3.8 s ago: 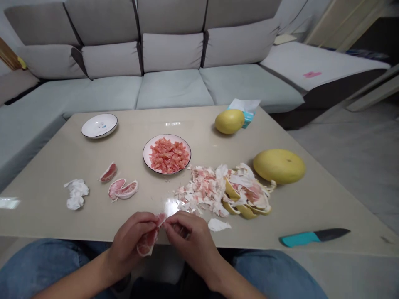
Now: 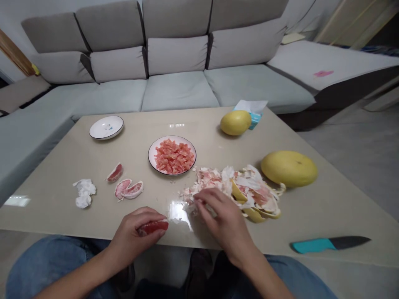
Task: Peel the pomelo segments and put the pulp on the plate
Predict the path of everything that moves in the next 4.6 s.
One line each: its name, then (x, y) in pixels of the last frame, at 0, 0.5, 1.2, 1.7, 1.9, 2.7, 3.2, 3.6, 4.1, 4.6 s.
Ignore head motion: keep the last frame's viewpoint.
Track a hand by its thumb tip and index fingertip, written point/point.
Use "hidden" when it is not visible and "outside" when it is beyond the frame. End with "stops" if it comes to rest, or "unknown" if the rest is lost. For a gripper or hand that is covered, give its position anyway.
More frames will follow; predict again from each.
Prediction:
pink pomelo segment: (154, 227) (157, 231) (154, 230) (157, 232) (158, 233) (154, 226) (151, 216) (140, 206) (147, 230) (157, 226)
left hand: (162, 229)/(166, 221) (165, 231)/(170, 228) (166, 238)/(168, 235) (166, 233)/(170, 232) (168, 235)/(172, 235) (165, 234)/(164, 227) (154, 208)/(158, 209) (149, 209)/(150, 200) (152, 230)/(158, 228) (149, 228)/(156, 221)
right hand: (198, 201)/(193, 200) (175, 225)/(173, 233) (172, 233)/(169, 237) (177, 229)/(173, 235) (178, 233)/(174, 240) (167, 229)/(163, 220) (181, 192)/(175, 191) (176, 156)/(169, 154) (161, 231)/(153, 234) (163, 207)/(166, 220)

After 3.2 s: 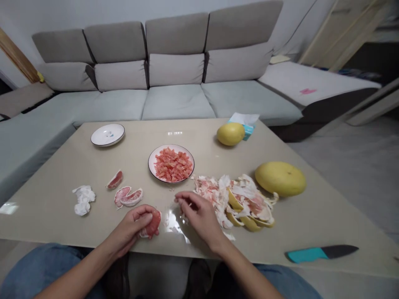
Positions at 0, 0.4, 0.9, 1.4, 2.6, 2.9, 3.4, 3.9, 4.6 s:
pink pomelo segment: (152, 223) (140, 213) (147, 238) (157, 233) (154, 241) (154, 237) (152, 250) (143, 245) (142, 246)
left hand: (154, 215)/(158, 216) (149, 216)/(150, 207) (152, 238)/(158, 236) (149, 235)/(156, 228) (163, 253)/(162, 243) (162, 249)/(162, 236) (157, 279)/(160, 246) (159, 243)/(160, 241) (161, 233)/(160, 238)
right hand: (180, 199)/(175, 199) (176, 165)/(169, 162) (161, 239)/(154, 241) (163, 214)/(166, 227) (158, 231)/(161, 234) (157, 229)/(160, 234) (158, 238)/(159, 245) (169, 211)/(170, 214) (161, 220)/(162, 224)

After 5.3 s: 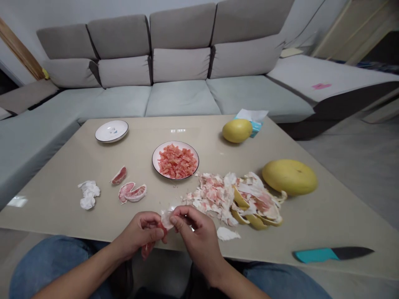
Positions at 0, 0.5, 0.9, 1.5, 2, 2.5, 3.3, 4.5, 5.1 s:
pink pomelo segment: (148, 243) (146, 241) (148, 231) (137, 232) (146, 233) (143, 243) (141, 242) (156, 170) (156, 186)
thin white membrane piece: (166, 218) (184, 203) hidden hidden hidden hidden hidden hidden hidden
left hand: (165, 230)/(164, 233) (163, 230)/(169, 225) (166, 231)/(161, 222) (153, 215)/(157, 215) (166, 233)/(164, 217) (163, 227)/(161, 227) (161, 222)/(161, 222) (167, 154)/(168, 162) (172, 185)/(172, 180)
right hand: (172, 216)/(171, 221) (191, 203)/(185, 197) (223, 203)/(219, 203) (219, 193)/(218, 193) (162, 233)/(161, 228) (166, 225)/(162, 226) (168, 216)/(164, 219) (180, 151)/(181, 152) (172, 184)/(171, 181)

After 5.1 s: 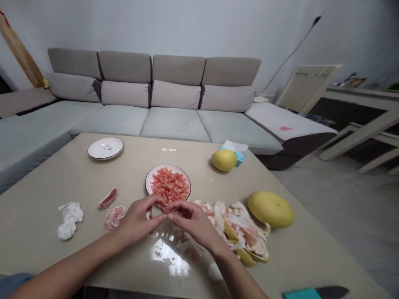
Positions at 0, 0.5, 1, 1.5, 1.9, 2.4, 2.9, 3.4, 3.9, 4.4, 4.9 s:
pink pomelo segment: (150, 214) (143, 253) (141, 267) (135, 254) (147, 181) (143, 185) (154, 256) (152, 254) (153, 256) stops
left hand: (167, 214)/(167, 209) (160, 250)/(160, 249) (162, 246)/(158, 244) (156, 230)/(154, 230) (156, 171)/(156, 171) (150, 173)/(154, 175) (156, 262)/(156, 227) (150, 260)/(154, 243) (158, 264)/(159, 254) stops
right hand: (167, 214)/(166, 210) (157, 249)/(159, 245) (156, 242)/(161, 245) (167, 227)/(167, 233) (155, 171)/(155, 171) (164, 172)/(160, 172) (164, 264)/(163, 237) (161, 267)/(158, 256) (163, 265)/(160, 257) (161, 263)/(159, 256) (159, 269)/(160, 258)

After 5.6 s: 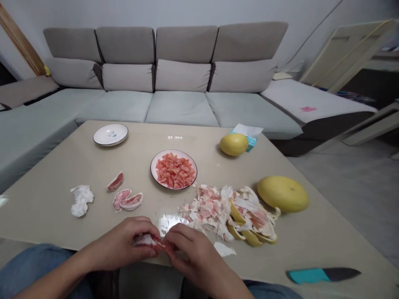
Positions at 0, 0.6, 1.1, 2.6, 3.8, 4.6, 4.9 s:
pink pomelo segment: (152, 243) (150, 244) (143, 245) (148, 216) (158, 230) (155, 233) (154, 233)
small chunk of pomelo pulp: hidden hidden (168, 253) (187, 168) hidden hidden hidden
left hand: (156, 252)/(162, 244) (158, 252)/(160, 243) (153, 254)/(156, 247) (152, 227)/(156, 208) (163, 241)/(163, 228) (157, 238)/(163, 237) (158, 237)/(161, 235)
right hand: (170, 247)/(162, 248) (159, 259)/(159, 244) (166, 259)/(158, 255) (186, 171)/(186, 168) (165, 238)/(161, 230) (174, 237)/(168, 239) (176, 231)/(173, 237)

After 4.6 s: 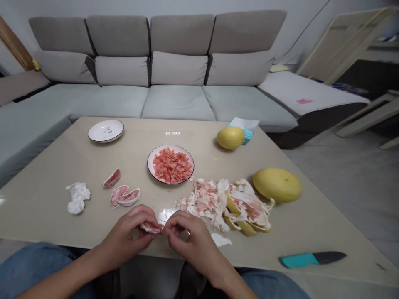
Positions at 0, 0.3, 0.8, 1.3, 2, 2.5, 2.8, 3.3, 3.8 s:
pink pomelo segment: (152, 228) (151, 227) (150, 227) (151, 233) (151, 231) (148, 227) (150, 227) (151, 227) (149, 219)
left hand: (154, 232)/(159, 231) (155, 231)/(158, 229) (156, 232)/(158, 230) (153, 239)/(159, 236) (153, 238)/(158, 235) (156, 233)/(157, 231) (158, 231)/(157, 228) (158, 229)/(157, 228) (153, 219)/(151, 216)
right hand: (171, 231)/(164, 233) (173, 225)/(170, 231) (166, 230)/(160, 229) (169, 233)/(164, 237) (171, 231)/(165, 234) (164, 234)/(163, 236) (167, 233)/(166, 236) (165, 231)/(164, 234) (193, 210)/(187, 207)

